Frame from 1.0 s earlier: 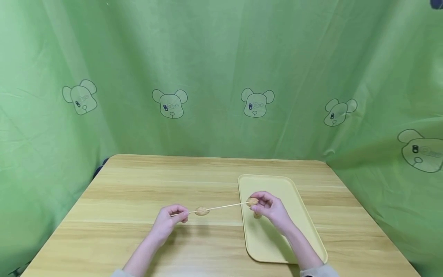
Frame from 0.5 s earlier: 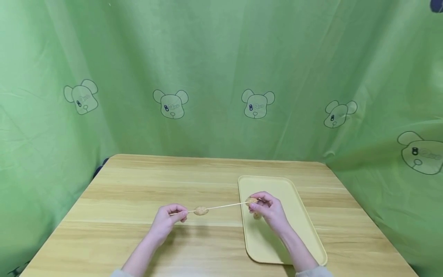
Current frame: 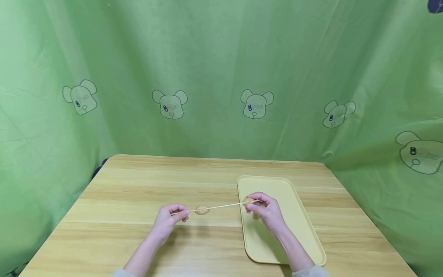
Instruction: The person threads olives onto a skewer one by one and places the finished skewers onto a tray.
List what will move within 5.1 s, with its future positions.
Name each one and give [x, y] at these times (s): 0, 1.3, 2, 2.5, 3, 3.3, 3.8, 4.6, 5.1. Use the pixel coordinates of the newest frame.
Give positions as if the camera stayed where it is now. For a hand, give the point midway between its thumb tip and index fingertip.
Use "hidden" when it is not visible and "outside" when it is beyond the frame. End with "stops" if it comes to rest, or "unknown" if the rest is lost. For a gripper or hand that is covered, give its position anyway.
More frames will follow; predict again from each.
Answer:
tan olive: [248, 202] [242, 202] [241, 204] [239, 205] [238, 204] [237, 203] [232, 204] [230, 206] [227, 207]
right hand: [257, 202] [252, 203] [250, 204] [250, 205] [248, 205] [247, 204] [242, 204] [240, 205] [237, 206]

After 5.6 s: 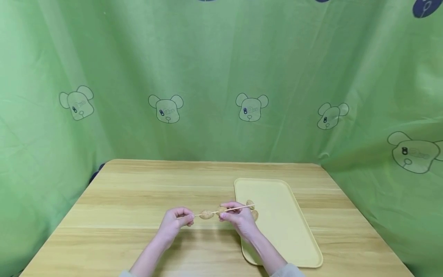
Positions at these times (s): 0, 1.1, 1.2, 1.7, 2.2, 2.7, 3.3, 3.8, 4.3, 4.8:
right hand: [232, 210] [232, 211] [232, 211] [235, 210] [237, 209] [258, 204] [270, 204] [267, 207] [264, 212] [263, 212]

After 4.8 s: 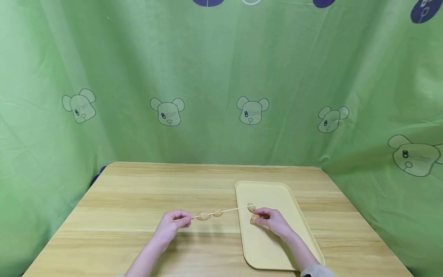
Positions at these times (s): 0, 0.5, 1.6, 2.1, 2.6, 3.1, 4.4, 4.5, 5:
tan olive: [255, 219] [258, 215] [255, 208] [255, 209] [255, 210] [255, 211] [252, 215] [252, 214] [249, 210]

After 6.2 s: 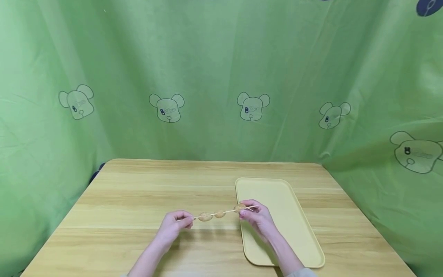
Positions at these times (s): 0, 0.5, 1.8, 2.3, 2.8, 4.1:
tan olive: [239, 208] [238, 208] [236, 210] [232, 206] [228, 205] [226, 208]
right hand: [251, 207] [250, 207] [248, 208] [258, 200] [268, 194] [262, 201]

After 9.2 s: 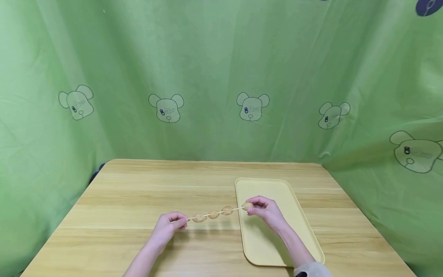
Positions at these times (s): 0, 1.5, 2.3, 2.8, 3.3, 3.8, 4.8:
wooden skewer: [212, 214] [216, 213] [224, 221] [228, 228] [235, 230] [240, 227] [255, 211]
tan olive: [199, 218] [203, 218] [213, 229] [221, 236] [231, 238] [237, 232] [255, 214]
tan olive: [213, 215] [218, 214] [226, 222] [232, 225] [239, 227] [244, 219] [257, 201]
tan olive: [227, 210] [230, 209] [237, 214] [242, 214] [246, 214] [250, 206] [259, 190]
tan olive: [247, 205] [244, 205] [249, 206] [251, 205] [254, 204] [257, 196] [260, 180]
left hand: [199, 219] [204, 220] [214, 234] [223, 246] [233, 251] [243, 244] [266, 226]
right hand: [258, 205] [257, 205] [260, 205] [263, 204] [266, 202] [279, 200] [330, 235]

